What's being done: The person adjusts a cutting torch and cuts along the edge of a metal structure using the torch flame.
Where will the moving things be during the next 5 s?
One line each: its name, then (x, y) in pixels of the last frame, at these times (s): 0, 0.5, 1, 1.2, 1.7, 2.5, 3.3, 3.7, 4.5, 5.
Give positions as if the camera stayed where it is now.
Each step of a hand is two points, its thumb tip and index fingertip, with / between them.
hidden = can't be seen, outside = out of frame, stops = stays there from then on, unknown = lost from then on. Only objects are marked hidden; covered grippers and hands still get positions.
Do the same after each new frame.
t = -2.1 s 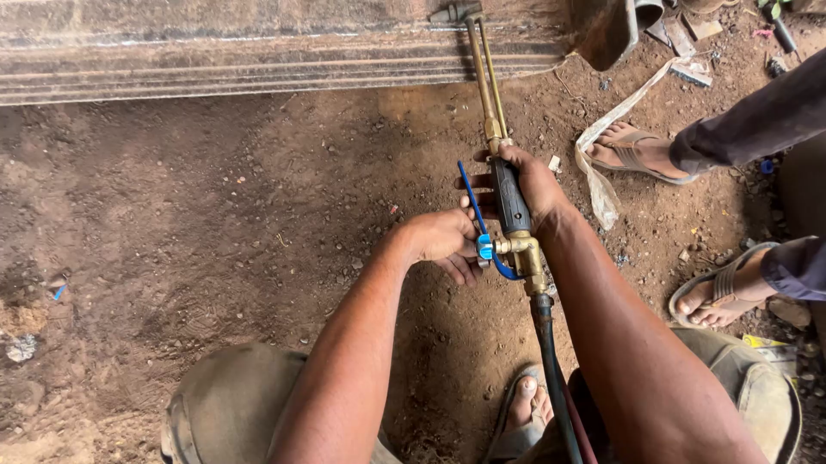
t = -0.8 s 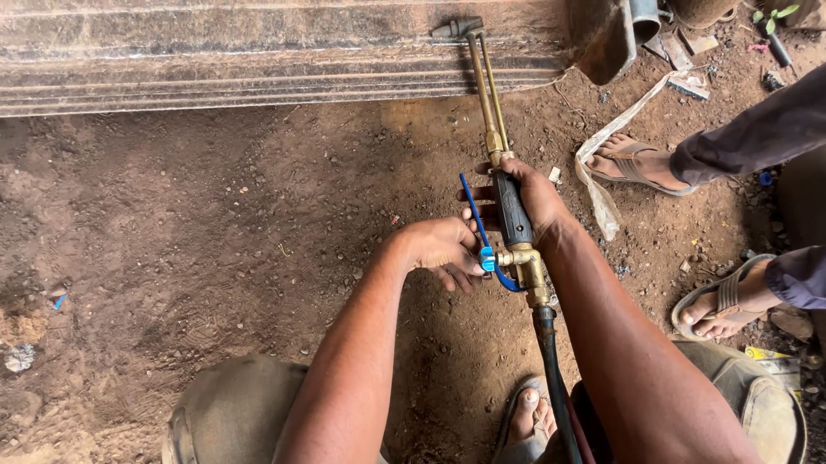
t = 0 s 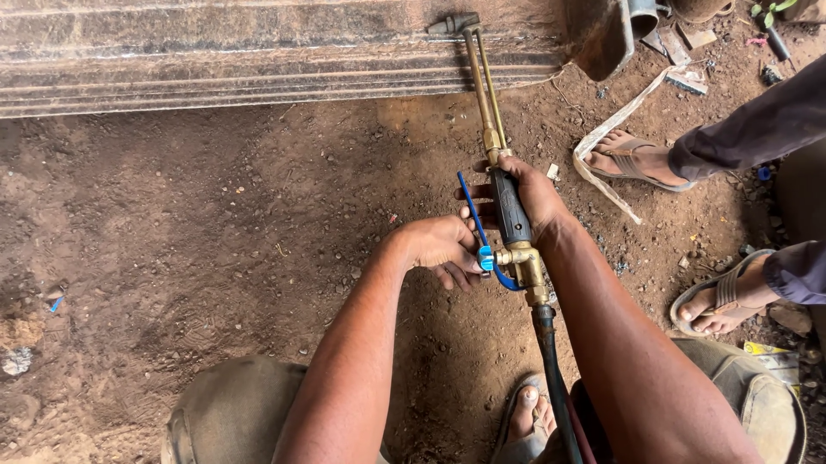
brass cutting torch with black handle: (507, 191) (506, 190) (509, 192) (509, 192) (504, 150) (470, 114) (469, 143) (485, 142) (585, 131) (568, 131)
left hand: (475, 265)/(479, 268) (476, 264)/(480, 269) (477, 263)/(481, 272) (476, 257)/(481, 271) (467, 218)/(474, 235) (434, 187)/(444, 212) (441, 180)/(441, 204) (472, 197)/(443, 197) (528, 242)/(540, 234) (530, 234)/(528, 249)
right hand: (504, 155)/(475, 168) (503, 154)/(474, 167) (506, 156)/(476, 167) (507, 156)/(477, 167) (505, 113)/(473, 125) (472, 77)/(439, 92) (470, 110)/(450, 131) (471, 132)/(457, 132) (571, 133)/(536, 109) (558, 134)/(530, 120)

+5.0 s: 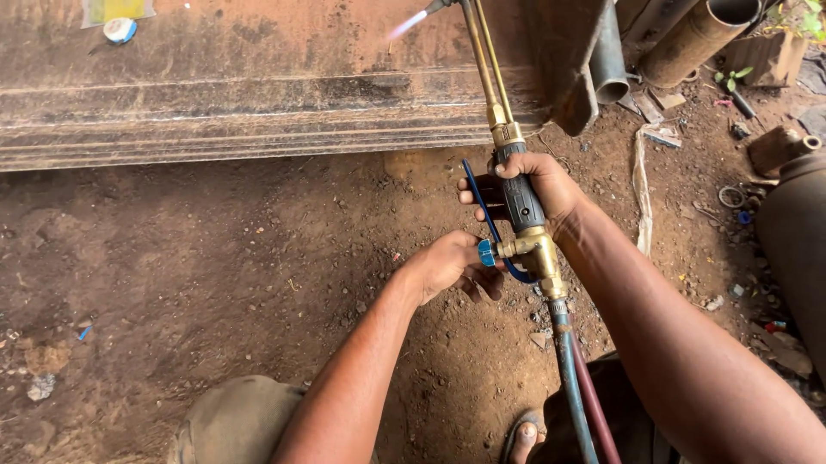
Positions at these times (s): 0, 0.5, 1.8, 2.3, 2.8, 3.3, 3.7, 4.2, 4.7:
brass cutting torch with black handle: (515, 169) (522, 170) (504, 180) (525, 189) (561, 194) (580, 214) stops
left hand: (498, 255)/(500, 269) (491, 248)/(494, 244) (509, 146)/(502, 165) (540, 172)/(521, 175) (573, 169)/(565, 181) (588, 198)/(573, 212) (584, 197)/(570, 209) (580, 183)/(567, 212) (582, 185)/(570, 206)
right hand: (505, 170)/(487, 164) (512, 170)/(493, 171) (487, 204)/(488, 191) (511, 203)/(511, 199) (545, 198)/(545, 199) (561, 218)/(567, 222) (562, 218)/(565, 225) stops

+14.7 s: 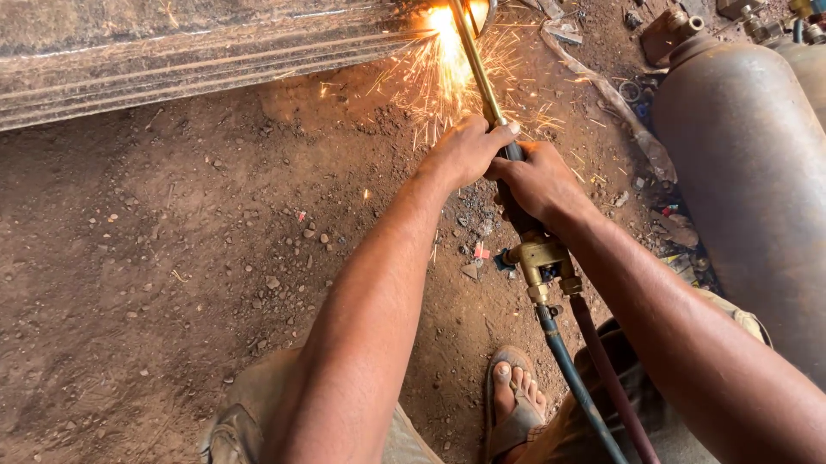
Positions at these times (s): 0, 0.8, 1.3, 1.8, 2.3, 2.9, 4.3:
brass cutting torch with black handle: (512, 153) (512, 154) (513, 155) (494, 157) (477, 152) stops
left hand: (511, 124)/(488, 145) (512, 126)/(491, 145) (510, 130)/(492, 152) (492, 132)/(480, 162) (476, 126)/(471, 152) (477, 126)/(471, 154) (480, 128)/(467, 159)
right hand: (489, 168)/(500, 184) (490, 168)/(498, 183) (492, 169)/(499, 183) (477, 169)/(477, 176) (464, 168)/(474, 180) (464, 172)/(468, 184) (462, 172)/(466, 184)

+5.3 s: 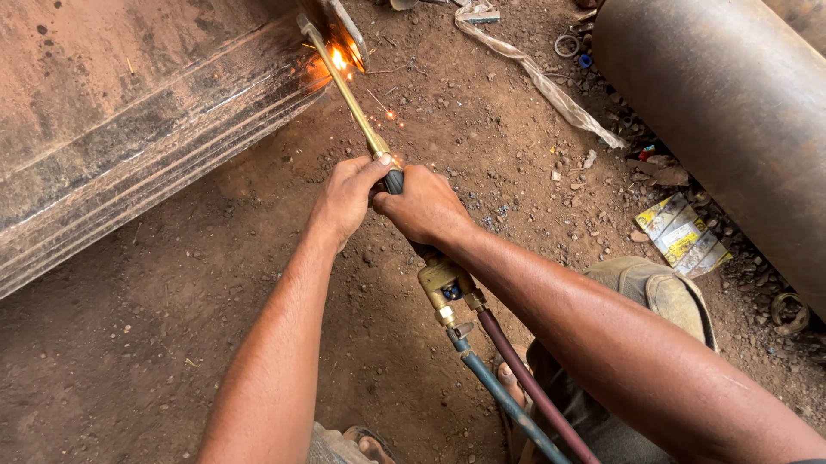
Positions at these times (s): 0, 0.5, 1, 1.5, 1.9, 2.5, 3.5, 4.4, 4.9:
brass cutting torch with black handle: (394, 182) (393, 182) (393, 182) (394, 181) (395, 181) (422, 169) (443, 159) stops
left hand: (385, 158)/(396, 177) (385, 158)/(390, 186) (385, 158)/(391, 186) (386, 157)/(391, 185) (386, 158)/(391, 186) (409, 138)/(418, 166) (430, 128)/(437, 157) stops
right hand: (386, 205)/(397, 207) (386, 205)/(393, 202) (385, 204)/(394, 200) (385, 204)/(397, 208) (388, 203)/(400, 208) (400, 188)/(417, 203) (419, 184)/(439, 195) (423, 181)/(440, 191) (423, 181)/(445, 195)

